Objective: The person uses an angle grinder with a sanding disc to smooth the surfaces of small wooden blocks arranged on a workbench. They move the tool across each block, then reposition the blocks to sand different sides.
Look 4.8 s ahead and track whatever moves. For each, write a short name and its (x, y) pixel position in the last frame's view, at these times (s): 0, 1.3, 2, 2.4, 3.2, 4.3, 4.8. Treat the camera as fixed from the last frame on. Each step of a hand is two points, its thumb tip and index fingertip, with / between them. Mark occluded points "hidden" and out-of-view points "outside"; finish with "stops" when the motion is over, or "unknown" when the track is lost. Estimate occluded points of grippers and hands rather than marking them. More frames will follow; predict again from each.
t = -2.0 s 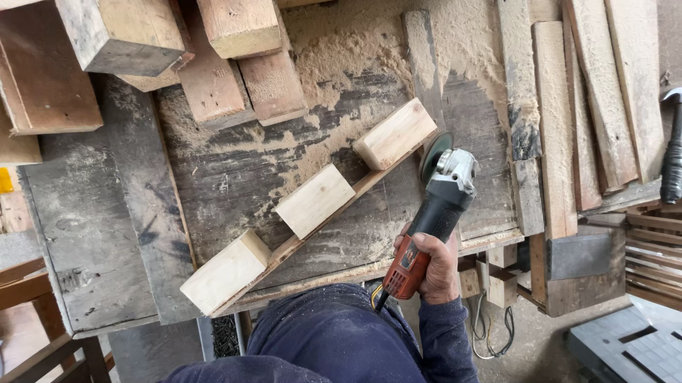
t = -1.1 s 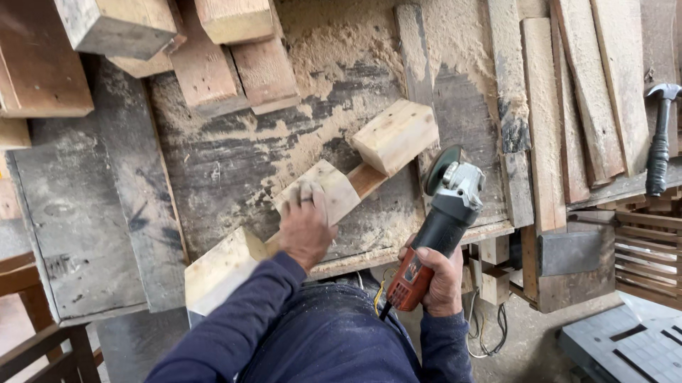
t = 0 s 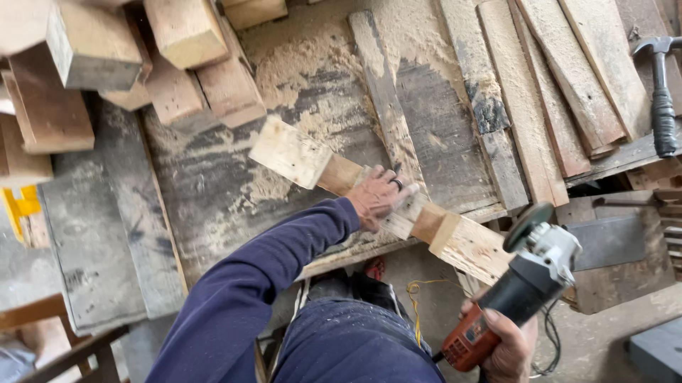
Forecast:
orange and black angle grinder: (515, 293) (485, 352) (456, 344) (439, 339) (384, 315) (371, 307) (374, 312)
wooden slat with three blocks: (386, 202) (363, 153) (363, 153) (363, 153) (357, 153) stops
left hand: (376, 219)/(419, 181) outside/(424, 333) (375, 366)/(406, 369) (369, 343)/(395, 342) (414, 220)/(398, 216) (413, 216)/(392, 217) (420, 214)/(401, 218)
right hand: (492, 313)/(489, 288) (468, 362)/(463, 334) (444, 341)/(430, 326) (426, 333)/(418, 321) (377, 318)/(371, 307) (369, 304)/(361, 298) (375, 311)/(368, 303)

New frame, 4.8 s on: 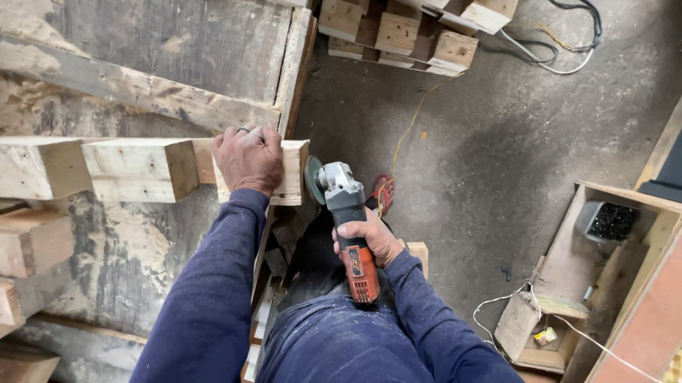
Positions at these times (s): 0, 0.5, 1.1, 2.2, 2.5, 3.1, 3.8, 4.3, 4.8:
orange and black angle grinder: (348, 223) (351, 208) (352, 216) (351, 216) (352, 209) (351, 203) (351, 213) (352, 222) (355, 201)
right hand: (343, 226)/(341, 220) (347, 215)/(343, 212) (346, 217)/(341, 212) (343, 224)/(337, 219) (345, 219)/(339, 207) (345, 208)/(343, 204) (344, 219)/(340, 213) (345, 231)/(340, 222) (350, 207)/(344, 205)

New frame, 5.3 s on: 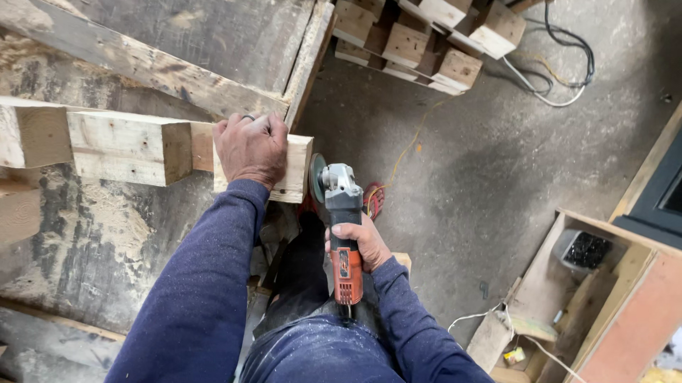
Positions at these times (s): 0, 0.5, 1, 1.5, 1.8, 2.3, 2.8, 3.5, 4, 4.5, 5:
orange and black angle grinder: (344, 222) (332, 254) (332, 247) (334, 239) (344, 217) (342, 231) (341, 230) (345, 224) (344, 212) (349, 212) (344, 233)
right hand: (338, 229)/(332, 228) (325, 264)/(317, 260) (324, 252)/(317, 250) (328, 243)/(321, 241) (336, 223)/(332, 216) (332, 237)/(329, 233) (331, 240)/(328, 235) (337, 235)/(332, 222) (337, 222)/(332, 215) (339, 216)/(335, 212) (336, 239)/(331, 237)

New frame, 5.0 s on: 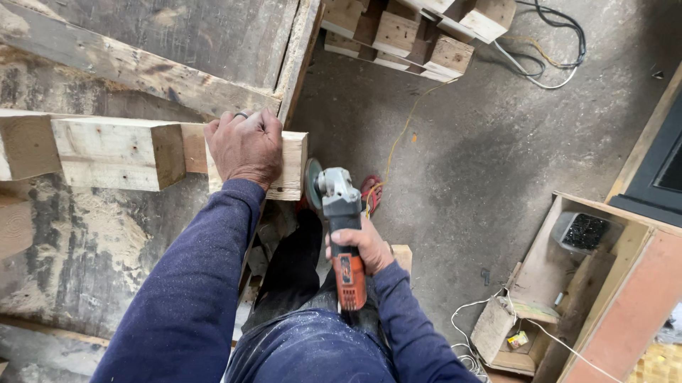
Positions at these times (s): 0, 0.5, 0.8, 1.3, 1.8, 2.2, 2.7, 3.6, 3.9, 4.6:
orange and black angle grinder: (344, 229) (337, 246) (342, 239) (348, 204) (346, 214) (343, 229) (343, 231) (351, 207) (347, 227) (348, 229)
right hand: (337, 235)/(331, 233) (330, 254)/(322, 253) (337, 247)/(329, 246) (344, 213)/(337, 211) (340, 220)/(333, 218) (338, 241)/(330, 234) (334, 241)/(330, 235) (345, 212)/(340, 205) (342, 230)/(336, 228) (342, 233)/(337, 225)

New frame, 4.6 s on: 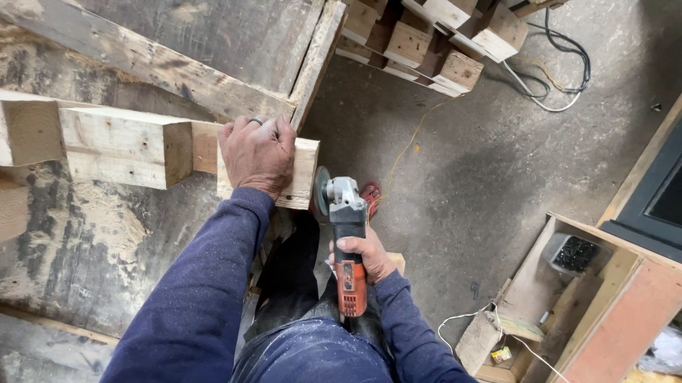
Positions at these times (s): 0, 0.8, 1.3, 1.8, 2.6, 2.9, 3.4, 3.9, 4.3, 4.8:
orange and black angle grinder: (348, 237) (361, 210) (404, 188) (399, 148) (400, 173) (407, 169) (417, 154) (446, 159) (421, 174) (403, 192)
wooden slat with three blocks: (121, 146) (131, 146) (153, 141) (173, 141) (184, 130) (149, 50) (151, 76) (111, 116) (146, 110) (114, 114)
left hand: (287, 108)/(285, 127) (289, 104)/(286, 120) (328, 159)/(322, 148) (364, 243)/(357, 190) (226, 155)/(241, 104) (190, 50)/outside (136, 44)/(78, 52) (65, 73)/(30, 106) (136, 72)/(100, 99) (289, 172)/(280, 92)
right hand: (343, 242)/(338, 233) (355, 209)/(347, 205) (410, 185)/(392, 180) (409, 137)/(394, 131) (402, 169)/(395, 156) (410, 166)/(402, 153) (421, 144)/(409, 136) (452, 155)/(437, 146) (427, 167)/(413, 159) (401, 194)/(388, 188)

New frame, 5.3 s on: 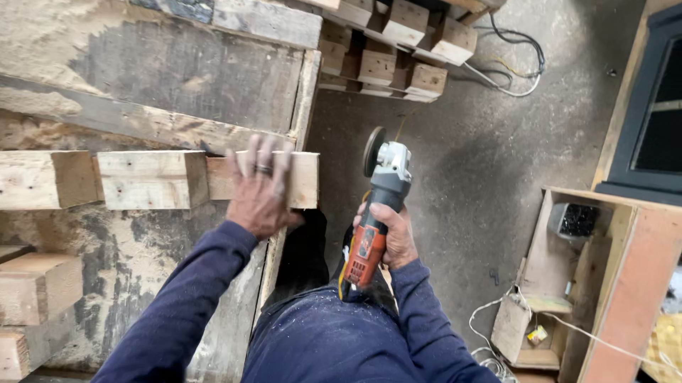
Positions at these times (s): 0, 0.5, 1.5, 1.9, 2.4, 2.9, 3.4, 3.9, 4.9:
orange and black angle grinder: (379, 207) (392, 200) (358, 237) (348, 252) (348, 249) (351, 240) (356, 237) (356, 243) (357, 221)
left hand: (307, 224)/(297, 149) (353, 278)/(374, 242) (291, 136)/(280, 136) (288, 125)/(278, 141) (287, 125)/(278, 141) (287, 129)/(278, 143) (287, 131)/(278, 148) stops
right hand: (376, 207)/(367, 204) (387, 201)/(382, 198) (352, 241)/(346, 237) (342, 258)/(336, 248) (343, 253)/(337, 249) (345, 243)/(340, 242) (350, 240)/(344, 243) (351, 243)/(345, 243) (353, 227)/(346, 228)

